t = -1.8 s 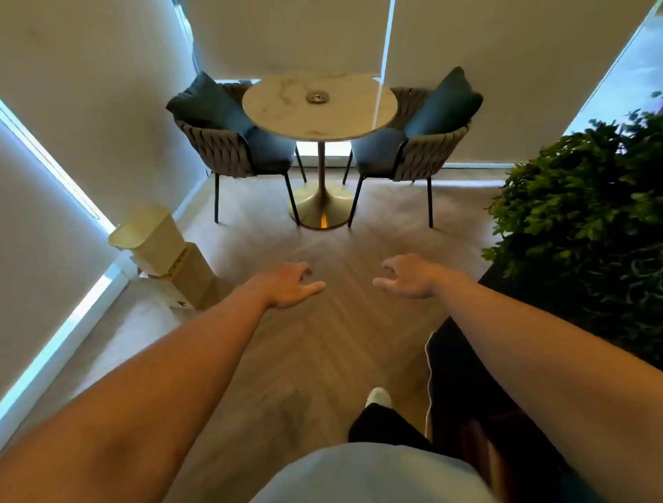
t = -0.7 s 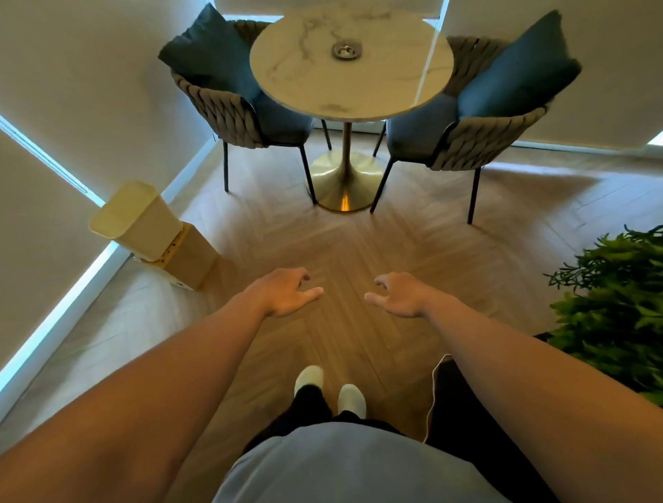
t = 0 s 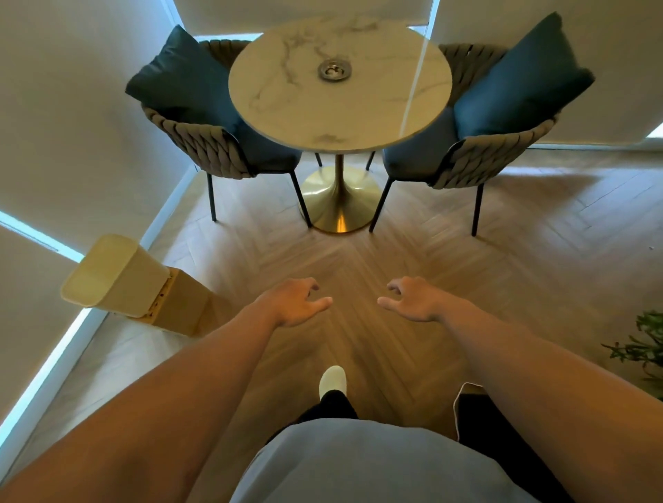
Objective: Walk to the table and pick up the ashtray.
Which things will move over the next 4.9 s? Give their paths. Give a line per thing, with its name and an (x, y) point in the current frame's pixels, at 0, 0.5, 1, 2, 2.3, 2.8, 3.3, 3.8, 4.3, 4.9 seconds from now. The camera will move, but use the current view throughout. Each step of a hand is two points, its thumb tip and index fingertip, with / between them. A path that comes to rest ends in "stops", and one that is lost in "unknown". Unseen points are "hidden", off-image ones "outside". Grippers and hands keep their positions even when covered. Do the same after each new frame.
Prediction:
left hand: (332, 299)/(319, 286) (323, 259)/(312, 253) (334, 205)/(322, 206) (329, 106)/(324, 110) (329, 94)/(324, 98) (330, 63)/(320, 59) (332, 64)/(322, 52) (335, 80)/(327, 59) (337, 66)/(325, 55) (328, 63)/(320, 46)
right hand: (377, 301)/(389, 285) (366, 262)/(377, 251) (374, 200)/(382, 197) (364, 113)/(374, 116) (362, 95)/(372, 101) (351, 58)/(357, 65) (352, 59)/(351, 66) (350, 67)/(349, 70) (342, 61)/(349, 56) (334, 67)/(341, 49)

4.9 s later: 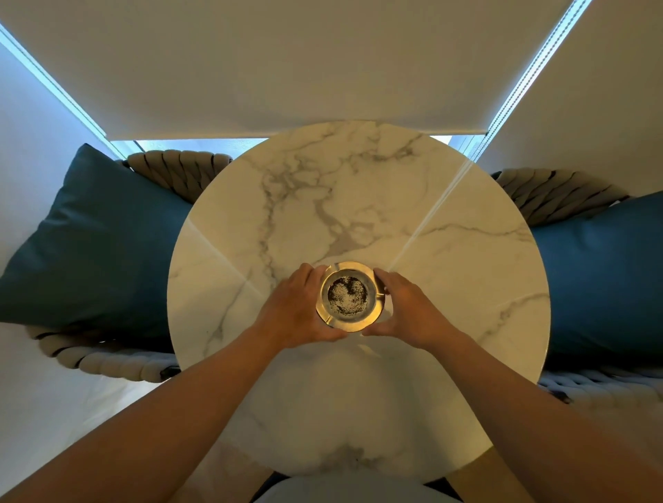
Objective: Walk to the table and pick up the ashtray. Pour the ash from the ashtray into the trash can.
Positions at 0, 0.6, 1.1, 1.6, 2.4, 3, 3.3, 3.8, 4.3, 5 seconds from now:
round metal ashtray: (349, 297) (337, 348) (333, 396) (339, 486) outside outside outside outside outside outside
left hand: (348, 335)/(330, 271) (328, 392)/(319, 311) (334, 460)/(307, 360) outside/(306, 470) outside outside outside outside outside outside
right hand: (360, 336)/(368, 273) (342, 392)/(365, 320) (348, 453)/(364, 355) outside/(352, 427) outside outside outside outside outside outside

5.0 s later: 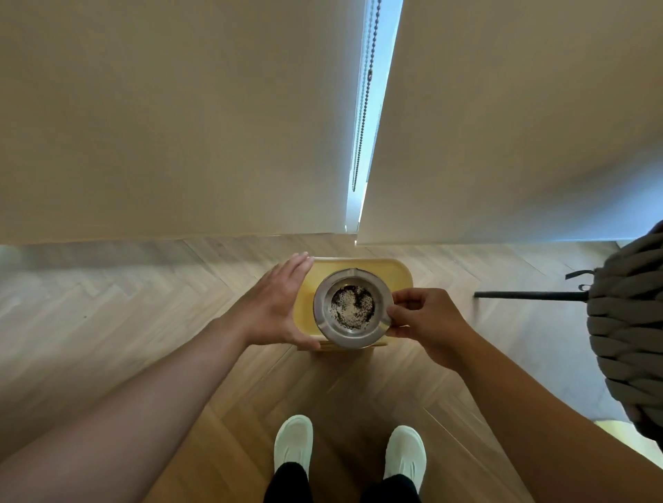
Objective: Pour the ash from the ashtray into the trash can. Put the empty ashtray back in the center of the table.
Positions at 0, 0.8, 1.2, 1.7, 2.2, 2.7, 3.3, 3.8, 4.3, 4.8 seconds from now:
round metal ashtray: (352, 308) (351, 276) (347, 293) (350, 289) (362, 288) (358, 288) (344, 307) (335, 373) outside hidden
left hand: (323, 347)/(314, 255) (323, 346)/(303, 250) (324, 344)/(303, 250) (324, 342)/(303, 249) (327, 342)/(313, 251) (344, 337)/(332, 260) (336, 350)/(322, 276) (322, 454)/(303, 322) unknown
right hand: (388, 313)/(386, 306) (377, 281)/(374, 276) (374, 314)/(370, 299) (377, 311)/(374, 295) (389, 299)/(385, 289) (389, 299)/(389, 288) (357, 319)/(365, 274) (340, 449)/(376, 317) unknown

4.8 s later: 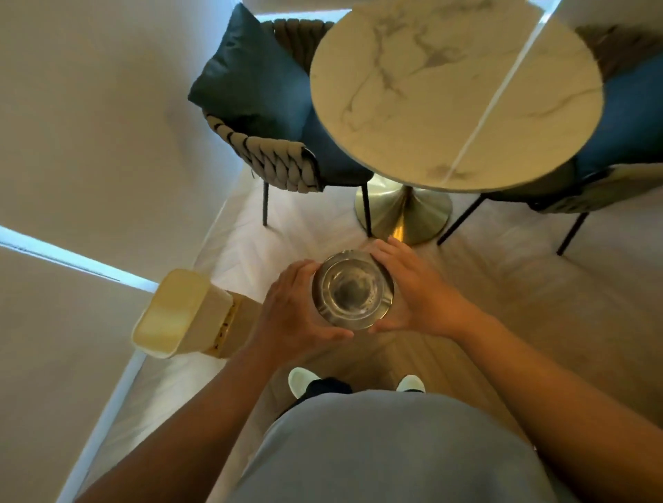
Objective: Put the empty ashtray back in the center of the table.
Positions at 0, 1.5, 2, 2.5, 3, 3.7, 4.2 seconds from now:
round metal ashtray: (352, 289) (486, 104) (499, 19) (458, 36) (452, 66) stops
left hand: (356, 330)/(324, 264) (482, 126)/(464, 84) (495, 47)/(478, 3) (451, 57)/(445, 25) (450, 84)/(434, 56) stops
right hand: (369, 334)/(371, 248) (491, 131)/(510, 83) (507, 50)/outside (461, 57)/(471, 29) (458, 83)/(467, 54) (459, 86)/(469, 54) (466, 80)/(468, 49)

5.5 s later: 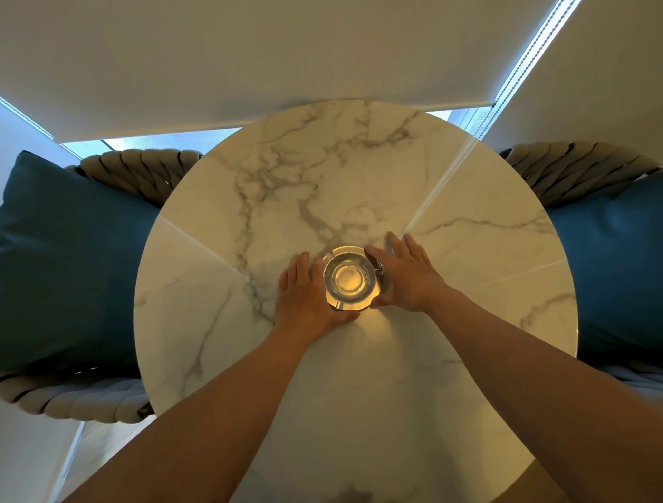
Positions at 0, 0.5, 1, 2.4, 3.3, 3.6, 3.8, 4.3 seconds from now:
left hand: (359, 311)/(319, 256) (351, 310)/(321, 251) (357, 312)/(317, 256) (357, 319)/(320, 265) (363, 318)/(326, 262) (363, 317)/(325, 265) (361, 316)/(324, 264) (347, 330)/(307, 268)
right hand: (367, 305)/(368, 245) (365, 307)/(370, 249) (366, 304)/(366, 246) (375, 313)/(371, 254) (380, 309)/(378, 254) (380, 308)/(377, 252) (378, 308)/(375, 250) (384, 320)/(392, 255)

